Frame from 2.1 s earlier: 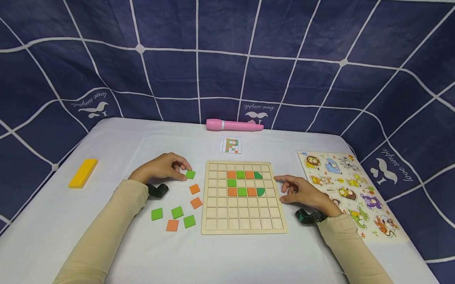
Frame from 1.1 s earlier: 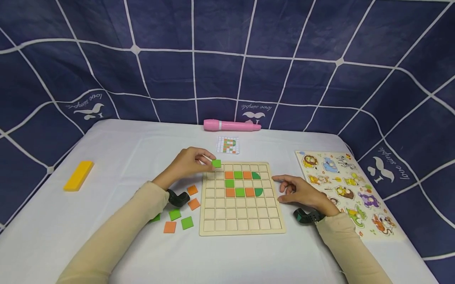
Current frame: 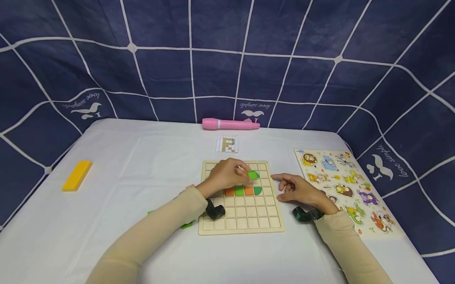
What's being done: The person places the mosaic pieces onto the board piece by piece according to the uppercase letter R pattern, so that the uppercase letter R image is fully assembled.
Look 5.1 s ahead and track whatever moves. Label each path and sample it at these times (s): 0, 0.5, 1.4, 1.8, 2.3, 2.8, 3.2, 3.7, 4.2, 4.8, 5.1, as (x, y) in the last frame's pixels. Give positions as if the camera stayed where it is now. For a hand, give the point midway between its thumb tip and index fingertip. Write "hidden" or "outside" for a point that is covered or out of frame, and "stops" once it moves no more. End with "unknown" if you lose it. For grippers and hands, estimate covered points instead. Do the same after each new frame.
left hand: (250, 178) (255, 182) (254, 183) (255, 183) (249, 187) (226, 186) (192, 189) (163, 200) (153, 207) (148, 218) (149, 213)

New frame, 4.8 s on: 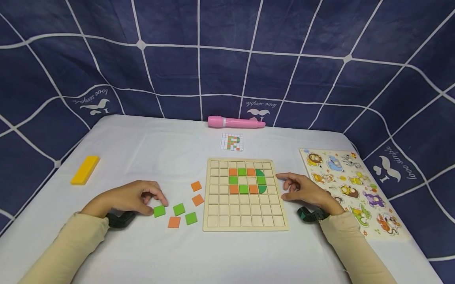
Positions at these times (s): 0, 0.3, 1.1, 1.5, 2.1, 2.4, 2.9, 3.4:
green square tile: (159, 211) (162, 204) (175, 184) (193, 179) (225, 185) (233, 188) (235, 195) (234, 198)
left hand: (154, 213) (155, 208) (169, 189) (186, 184) (220, 190) (230, 192) (231, 200) (229, 203)

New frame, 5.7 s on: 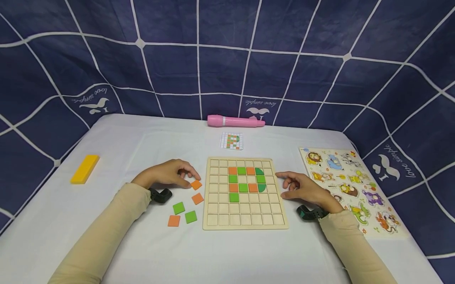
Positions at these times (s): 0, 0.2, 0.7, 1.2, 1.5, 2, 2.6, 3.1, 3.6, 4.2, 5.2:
orange square tile: (196, 185) (196, 182) (198, 176) (202, 172) (212, 175) (227, 180) (243, 189) (245, 198) stops
left hand: (190, 186) (189, 185) (191, 180) (196, 176) (205, 179) (220, 185) (237, 194) (241, 202) (240, 202) (238, 205) (187, 188)

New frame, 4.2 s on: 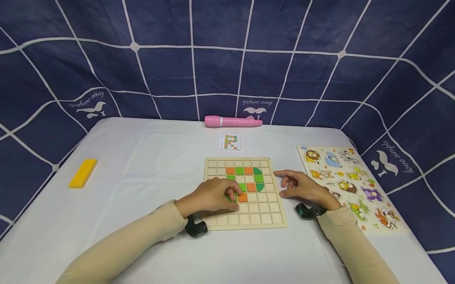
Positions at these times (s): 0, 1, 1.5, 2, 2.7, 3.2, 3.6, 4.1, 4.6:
orange square tile: (195, 200) (195, 200) (195, 200) (195, 200) (195, 199) (202, 186) (213, 191) (227, 203) (233, 208)
left hand: (236, 205) (184, 189) (186, 199) (189, 201) (186, 203) (192, 192) (205, 197) (220, 209) (227, 212)

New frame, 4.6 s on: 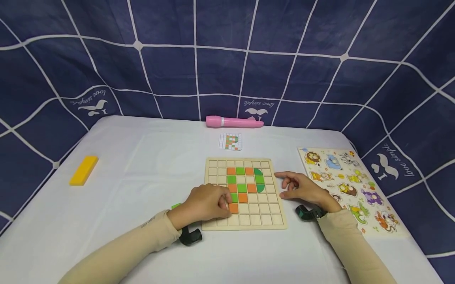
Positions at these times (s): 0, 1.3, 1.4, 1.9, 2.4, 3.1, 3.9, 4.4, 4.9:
green square tile: (176, 206) (176, 206) (176, 206) (176, 206) (177, 209) (180, 201) (212, 198) (228, 209) (233, 219)
left hand: (227, 212) (206, 205) (200, 204) (174, 209) (171, 213) (173, 205) (207, 203) (223, 216) (228, 224)

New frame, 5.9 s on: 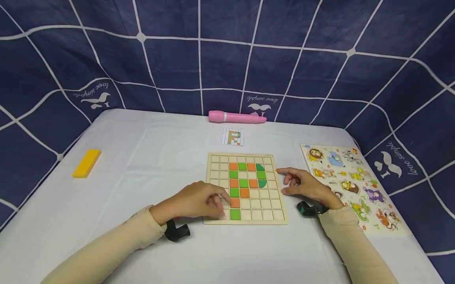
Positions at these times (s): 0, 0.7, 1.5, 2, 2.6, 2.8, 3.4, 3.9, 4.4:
orange square tile: (174, 215) (174, 215) (174, 215) (174, 215) (174, 215) (174, 215) (174, 212) (181, 208) (210, 198)
left hand: (223, 213) (188, 208) (185, 212) (186, 208) (173, 211) (168, 214) (168, 215) (172, 212) (201, 203)

